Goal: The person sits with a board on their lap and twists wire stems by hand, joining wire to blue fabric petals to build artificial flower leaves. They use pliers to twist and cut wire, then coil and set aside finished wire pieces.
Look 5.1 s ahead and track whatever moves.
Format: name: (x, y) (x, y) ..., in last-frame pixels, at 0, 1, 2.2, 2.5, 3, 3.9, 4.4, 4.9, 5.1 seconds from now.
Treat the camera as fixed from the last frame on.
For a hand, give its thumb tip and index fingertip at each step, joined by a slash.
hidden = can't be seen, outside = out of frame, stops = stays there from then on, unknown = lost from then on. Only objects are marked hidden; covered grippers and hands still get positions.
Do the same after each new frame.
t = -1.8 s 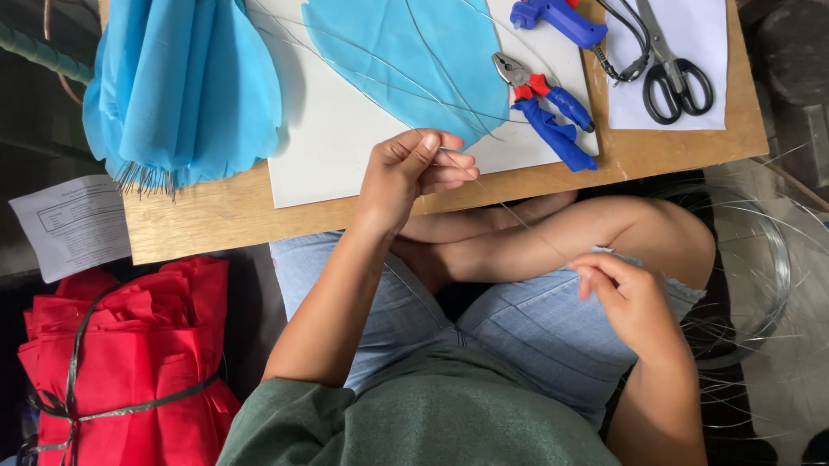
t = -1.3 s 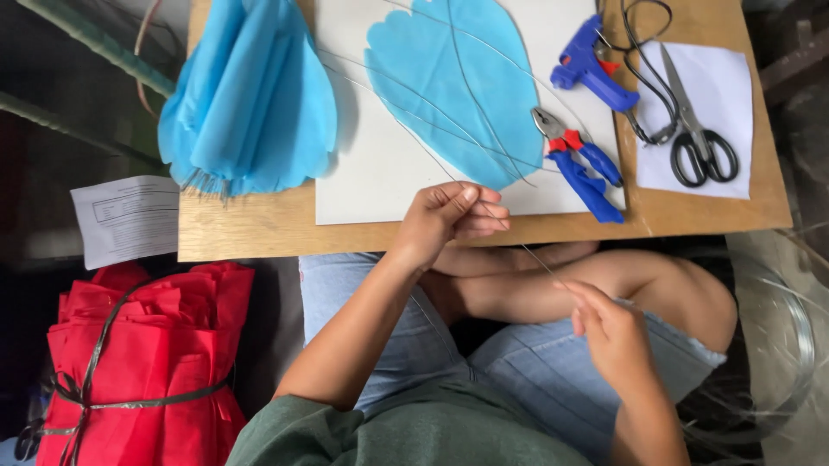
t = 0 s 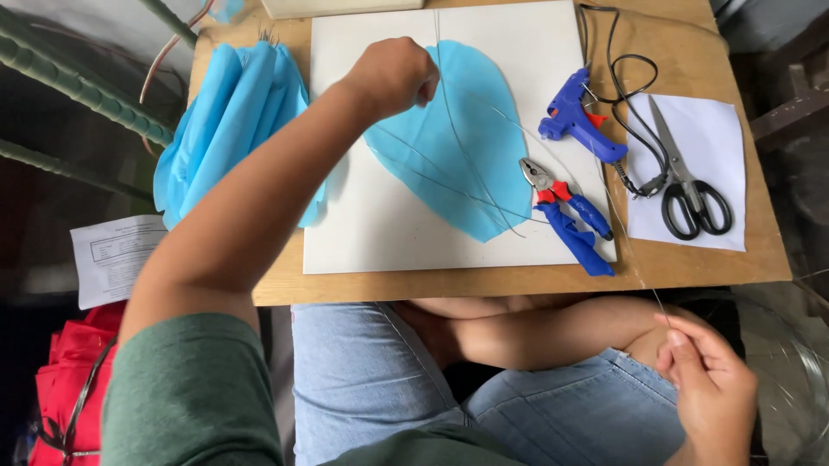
long thin metal wire: (637, 269) (630, 286) (660, 295) (646, 289) (548, 287) (543, 296) (521, 302) (525, 282) (526, 284)
thin metal wire stem: (434, 180) (421, 171) (445, 168) (566, 293) (536, 277) (535, 283) (514, 286) stops
left hand: (419, 86)/(424, 94) (391, 135)/(397, 134) (444, 143)/(458, 140) (547, 252)/(549, 245) (521, 250)/(521, 250) (528, 271)/(527, 273) (501, 259)/(499, 260) (473, 236)/(474, 233) (459, 226)/(463, 230)
right hand: (673, 337)/(663, 317) (661, 344)/(654, 328) (677, 332)/(668, 324) (646, 311)/(637, 306) (578, 332)/(571, 331) (569, 335)/(564, 339) (598, 346)/(590, 354) (561, 346)/(557, 351) (562, 350)/(558, 356)

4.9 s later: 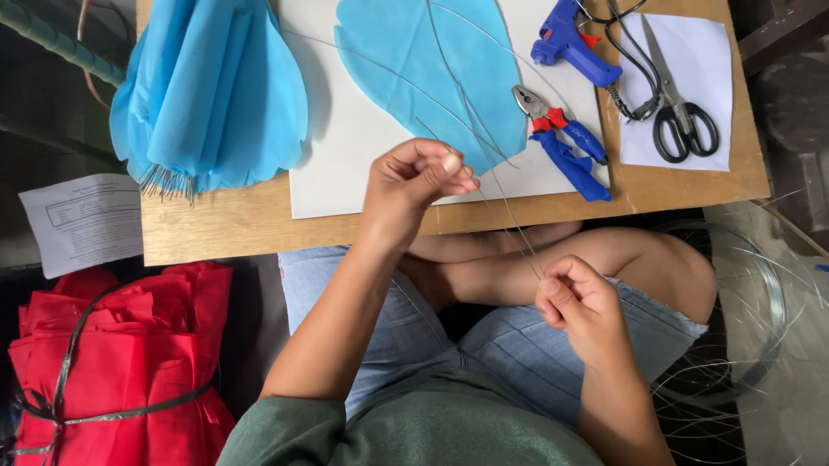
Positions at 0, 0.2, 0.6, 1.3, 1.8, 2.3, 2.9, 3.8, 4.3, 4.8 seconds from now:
long thin metal wire: (510, 214) (511, 216) (496, 224) (490, 231) (491, 234) (488, 233) (492, 198) (477, 197) (475, 195) (478, 205)
thin metal wire stem: (494, 214) (492, 217) (479, 232) (485, 232) (488, 234) (485, 233) (488, 199) (476, 197) (473, 195) (477, 205)
left hand: (455, 161)/(456, 159) (439, 150)/(443, 156) (432, 150)/(433, 155) (432, 145)/(431, 142) (445, 153)/(442, 147) (443, 154)/(440, 149) (456, 162)/(453, 154) stops
right hand: (548, 276)/(544, 282) (549, 280)/(545, 286) (538, 284)/(535, 291) (540, 290)/(542, 300) (538, 292)/(540, 302) (537, 290)/(537, 300) (501, 205)/(499, 197) (491, 200)/(479, 204) (491, 203)/(474, 205) (489, 211)/(476, 206)

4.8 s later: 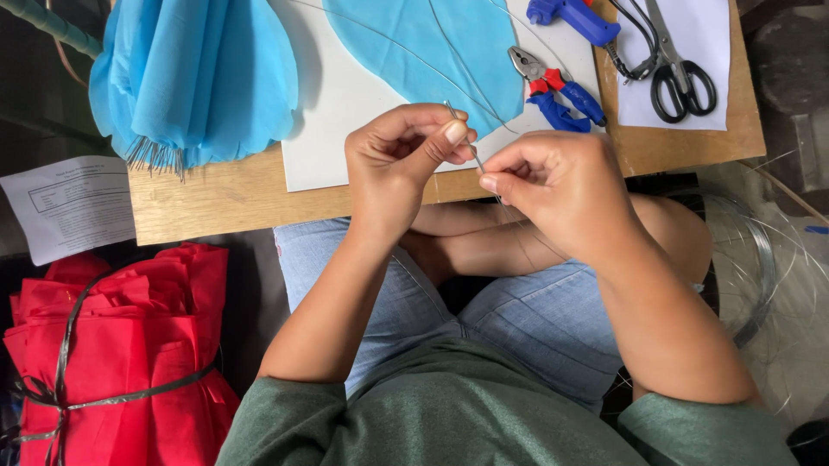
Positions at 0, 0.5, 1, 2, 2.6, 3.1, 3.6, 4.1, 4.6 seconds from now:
long thin metal wire: (484, 173) (529, 164) (531, 168) (527, 164) (524, 164) (561, 169) (564, 167) (572, 174) (572, 177)
thin metal wire stem: (483, 173) (527, 164) (528, 168) (525, 164) (521, 164) (559, 169) (562, 167) (567, 171) (534, 140)
left hand: (463, 127)/(458, 116) (528, 189)/(528, 179) (534, 185)/(534, 181) (500, 154)/(496, 146) (501, 149)/(497, 140) (565, 198)/(567, 180) (570, 195)/(569, 185) (544, 163)/(540, 154) (551, 164)/(546, 156)
right hand: (496, 181)/(482, 175) (519, 142)/(513, 130) (520, 140)/(517, 125) (543, 181)/(547, 170) (537, 179)/(537, 174) (559, 164)/(548, 153) (565, 154)/(557, 142) (593, 186)/(589, 173) (589, 192)/(589, 186)

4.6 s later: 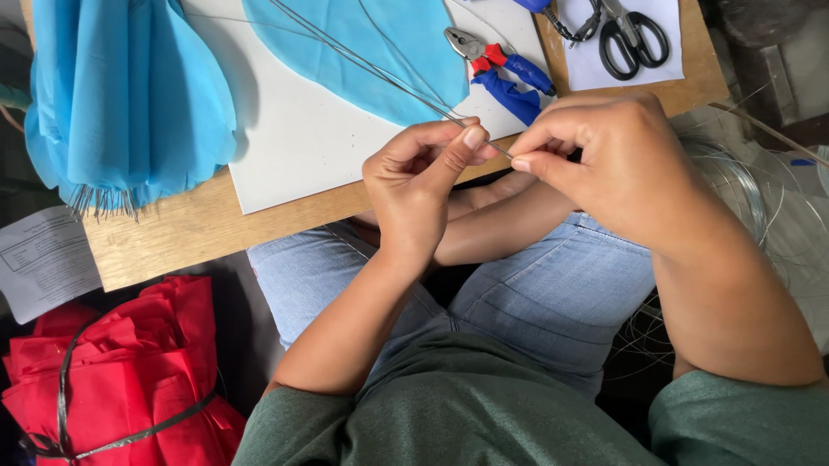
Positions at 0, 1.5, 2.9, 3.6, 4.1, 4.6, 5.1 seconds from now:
pliers with blue and red handles: (496, 67) (496, 67) (496, 67) (496, 67) (573, 101) (653, 136) (581, 326)
long thin metal wire: (500, 150) (466, 144) (502, 267) (520, 296) (512, 306) (515, 298) (535, 261)
thin metal wire stem: (453, 119) (375, 118) (363, 278) (515, 297) (509, 306) (284, 327) (531, 261)
left hand: (474, 141)/(470, 133) (511, 168)/(503, 163) (479, 278)/(495, 271) (513, 300)/(519, 308) (504, 308)/(513, 307) (501, 301)/(513, 302) (520, 268)/(532, 270)
right hand: (521, 162)/(518, 156) (583, 192)/(578, 180) (552, 274)/(543, 276) (543, 294)/(543, 304) unknown

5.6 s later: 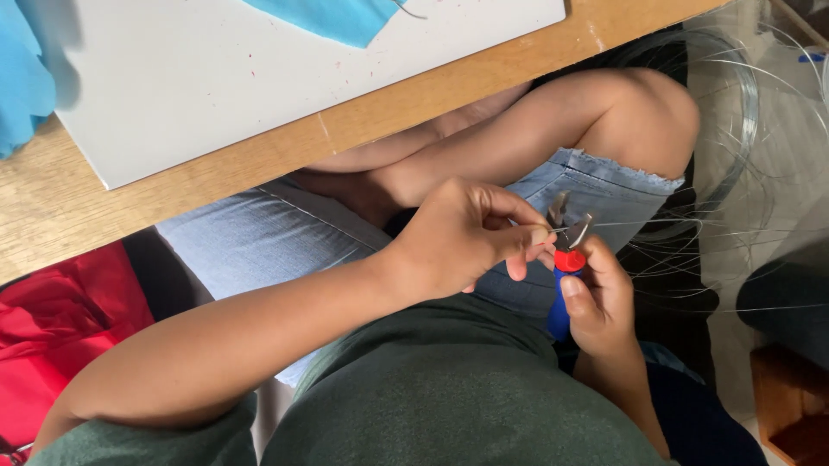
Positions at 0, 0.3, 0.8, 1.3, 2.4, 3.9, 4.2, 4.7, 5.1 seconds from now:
pliers with blue and red handles: (567, 265) (570, 261) (575, 261) (572, 257) (557, 243) (532, 219) (540, 213) (575, 208) (593, 216)
long thin metal wire: (553, 230) (555, 226) (564, 221) (552, 223) (526, 213) (349, 272) (499, 199) (421, 47) outside
thin metal wire stem: (548, 232) (550, 224) (559, 218) (546, 220) (517, 211) (317, 284) (491, 204) (393, 52) outside
left hand: (535, 236)/(555, 241) (536, 240)/(558, 246) (548, 253)/(565, 251) (543, 251)/(561, 251) (528, 240)/(544, 232) (502, 206)/(510, 205) (505, 207)/(514, 212) (462, 149)/(465, 138) (511, 69)/(470, 72)
right hand: (565, 277)/(551, 249) (573, 277)/(562, 248) (573, 276)/(573, 236) (565, 271)/(563, 229) (534, 239)/(545, 219) (507, 219)/(524, 225) (508, 206)/(528, 208) (546, 224)/(543, 215) (563, 217)/(533, 220)

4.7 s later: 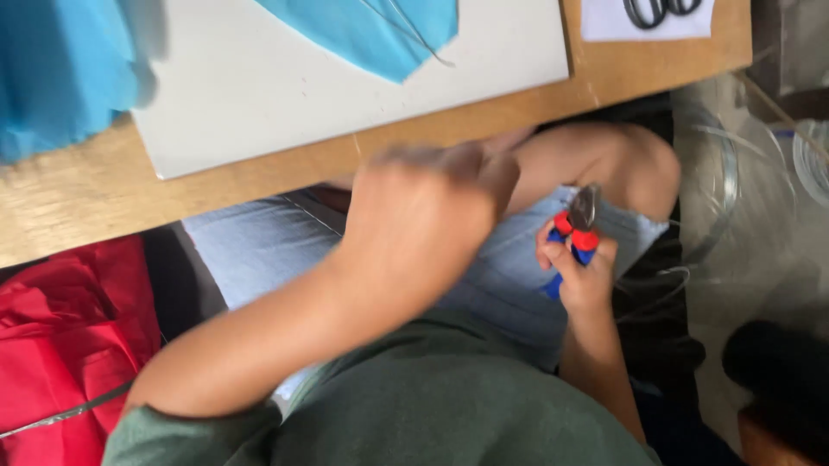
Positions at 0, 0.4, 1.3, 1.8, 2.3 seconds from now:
pliers with blue and red handles: (578, 237) (583, 238) (590, 229) (748, 12) outside
long thin metal wire: (464, 100) outside outside stops
thin metal wire stem: (445, 103) outside outside stops
left hand: (488, 177)/(491, 168) (530, 114)/(494, 113) (549, 254)/(550, 253) (512, 233)/(507, 216) (459, 245)/(462, 221)
right hand: (549, 251)/(546, 243) (566, 245)/(539, 246) (586, 221)/(570, 258) (723, 9)/(745, 13) outside

